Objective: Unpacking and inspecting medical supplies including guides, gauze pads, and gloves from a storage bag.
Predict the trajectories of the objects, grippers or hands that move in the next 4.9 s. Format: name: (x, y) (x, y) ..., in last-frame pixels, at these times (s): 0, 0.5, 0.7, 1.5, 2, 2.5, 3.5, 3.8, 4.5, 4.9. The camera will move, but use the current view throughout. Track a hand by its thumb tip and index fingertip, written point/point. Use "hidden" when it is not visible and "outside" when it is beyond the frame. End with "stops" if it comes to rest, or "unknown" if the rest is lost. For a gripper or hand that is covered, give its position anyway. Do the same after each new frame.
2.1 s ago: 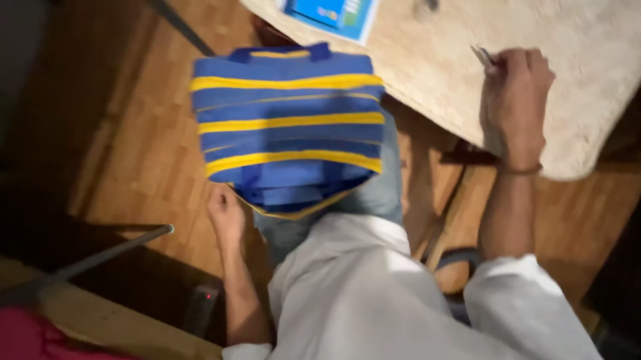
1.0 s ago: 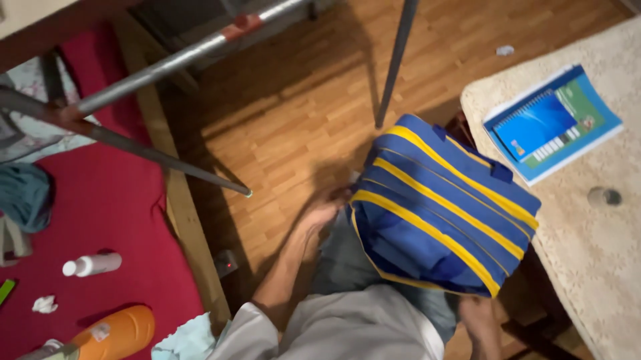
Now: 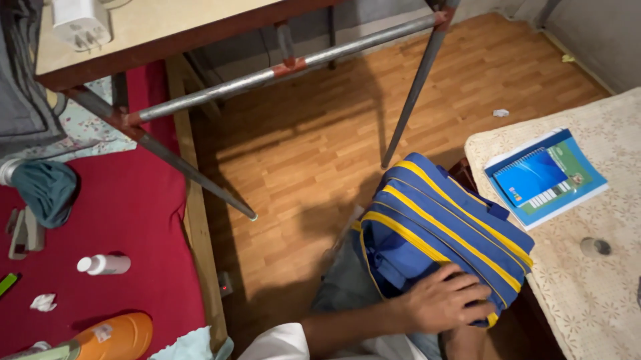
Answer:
blue bag with yellow zippers: (444, 238) (444, 227) (434, 225) (435, 229) (440, 236) (442, 234) (462, 240) (446, 241) (438, 247) (432, 256)
left hand: (478, 320)/(489, 310) (464, 290)/(477, 287) (458, 270)/(463, 273) (431, 250)/(436, 245) (461, 284)/(465, 282) (476, 327)/(491, 317) (397, 214)/(397, 201) (371, 206)/(365, 211) (341, 224)/(341, 228) (344, 225)/(348, 227)
right hand: (452, 304)/(461, 288) (467, 313)/(468, 310) (462, 311)/(462, 307) (458, 334)/(446, 332) (467, 326)/(456, 326) (487, 323)/(489, 330) (446, 307)/(465, 280) (404, 262)/(414, 254) (393, 334)/(382, 295) (381, 312)/(384, 288)

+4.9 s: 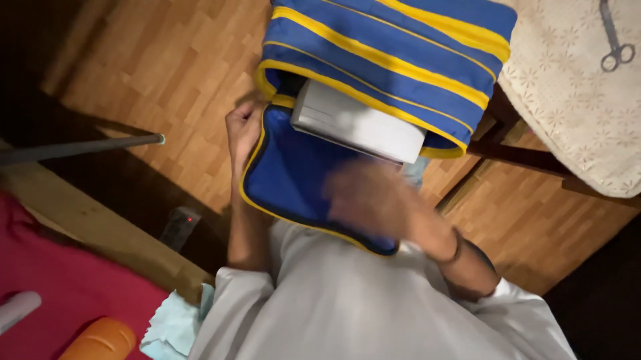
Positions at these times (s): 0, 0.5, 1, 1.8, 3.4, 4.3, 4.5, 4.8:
blue bag with yellow zippers: (376, 100) (395, 193) stops
Nurse's Pocket Guide book: (357, 122) (341, 126) (382, 117) (512, 131) (576, 84) (495, 72) (496, 64) (492, 63)
left hand: (262, 104)/(269, 104) (214, 103)/(208, 91) (171, 110)/(193, 56) (419, 143)/(415, 63) (562, 155)/outside outside outside (509, 267)/(534, 228)
right hand: (338, 209)/(330, 184) (346, 190)/(371, 113) (409, 188)/(428, 123) (471, 133)/(515, 36) (467, 133)/(565, 67) (479, 95)/(546, 38) (493, 83)/(546, 31) (508, 74)/(550, 18)

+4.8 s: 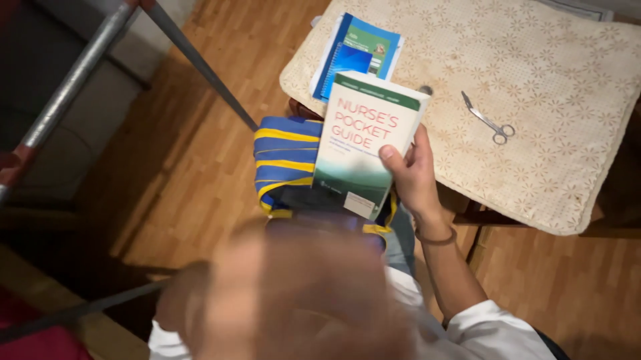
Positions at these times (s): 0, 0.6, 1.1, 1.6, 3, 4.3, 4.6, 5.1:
Nurse's Pocket Guide book: (369, 145) (375, 137) (371, 136) (368, 130) (387, 128) (331, 145) (355, 137) (277, 143)
left hand: (343, 231)/(353, 210) outside outside (385, 217)/(390, 172) (368, 182)/(332, 135) (295, 52)/(276, 9) (296, 141)/(288, 103) (250, 168)/(279, 145)
right hand: (383, 148)/(394, 116) (397, 132)/(393, 110) (398, 131)/(393, 113) (395, 130)/(393, 108) (424, 131)/(410, 104) (368, 130)/(337, 115) (398, 114)/(363, 99) (394, 123)/(394, 50)

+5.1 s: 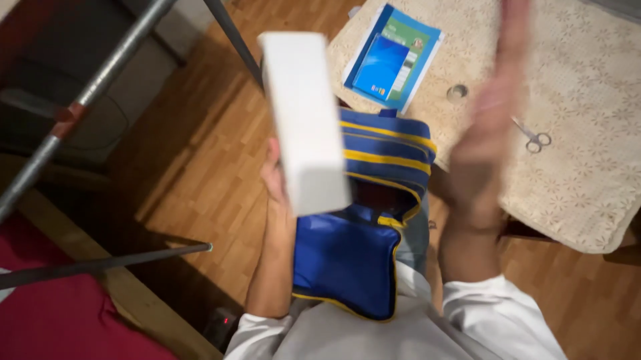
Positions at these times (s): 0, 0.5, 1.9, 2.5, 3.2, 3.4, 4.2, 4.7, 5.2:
Nurse's Pocket Guide book: (303, 122) (303, 120) (522, 68) (452, 47) (509, 56) (486, 54) (395, 56) (404, 74) hidden
small blue spiral notebook: (381, 67) (381, 67) (381, 67) (381, 67) (385, 67) (385, 64) (329, 45) (400, 49) hidden
left hand: (275, 143)/(305, 124) (291, 151)/(294, 129) (361, 272)/(344, 267) (358, 313)/(357, 295) (393, 82)/(358, 43) (395, 89)/(362, 49) (334, 32)/(332, 31) (402, 41)/(386, 11) (337, 77)/(325, 79)
right hand: (430, 97)/(438, 23) (315, 133)/(339, 66) (587, 65)/(527, 51) (513, 15)/(476, 30) (576, 31)/(529, 32) (554, 27)/(510, 31) (432, 29)/(418, 57) (440, 36)/(419, 69) (469, 102)/(471, 95)

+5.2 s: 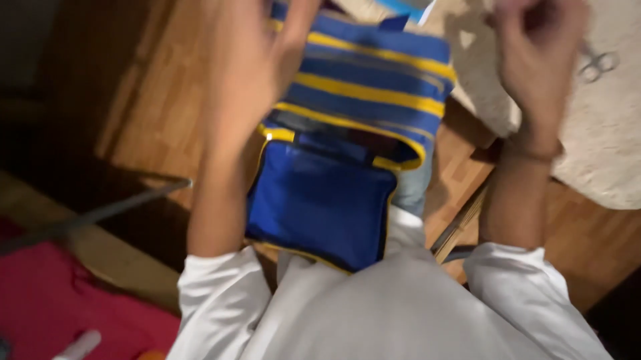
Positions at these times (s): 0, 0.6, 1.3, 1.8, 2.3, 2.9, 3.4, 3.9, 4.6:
blue bag with yellow zippers: (346, 125) (346, 125) (325, 136) (325, 140) (324, 136) (333, 132) (328, 117) (323, 126) (330, 123)
left hand: outside (304, 177)/(305, 146) (244, 122)/(231, 110) (208, 113)/(228, 109) (230, 102)/(190, 80) (233, 101)/(225, 99) (241, 105)/(230, 107) (229, 102)/(223, 113) (287, 126)/(275, 96)
right hand: (510, 17)/(515, 5) (355, 164)/(343, 148) (434, 154)/(468, 143) (439, 61)/(438, 70) (415, 72)/(440, 40) (236, 124)/(243, 100) (251, 117)/(260, 110) (372, 104)/(373, 101) (348, 121)/(349, 76)

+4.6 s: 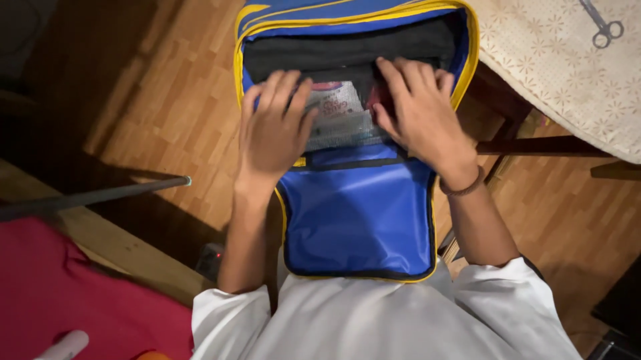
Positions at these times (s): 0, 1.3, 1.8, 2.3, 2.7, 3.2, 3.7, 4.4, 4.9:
blue bag with yellow zippers: (353, 115) (341, 144) (341, 144) (341, 144) (341, 144) (341, 144) (341, 144) (349, 129) (356, 125)
gauze pad packets: (334, 108) (399, 4) outside outside outside outside outside outside outside
left hand: (316, 112)/(307, 80) (341, 36)/outside (418, 81)/outside outside outside (504, 44)/outside (517, 127)/(554, 103) (436, 169)/(450, 145) (428, 172)/(437, 148)
right hand: (378, 108)/(382, 60) (445, 26)/outside (517, 11)/outside outside outside (540, 61)/(569, 12) outside outside outside

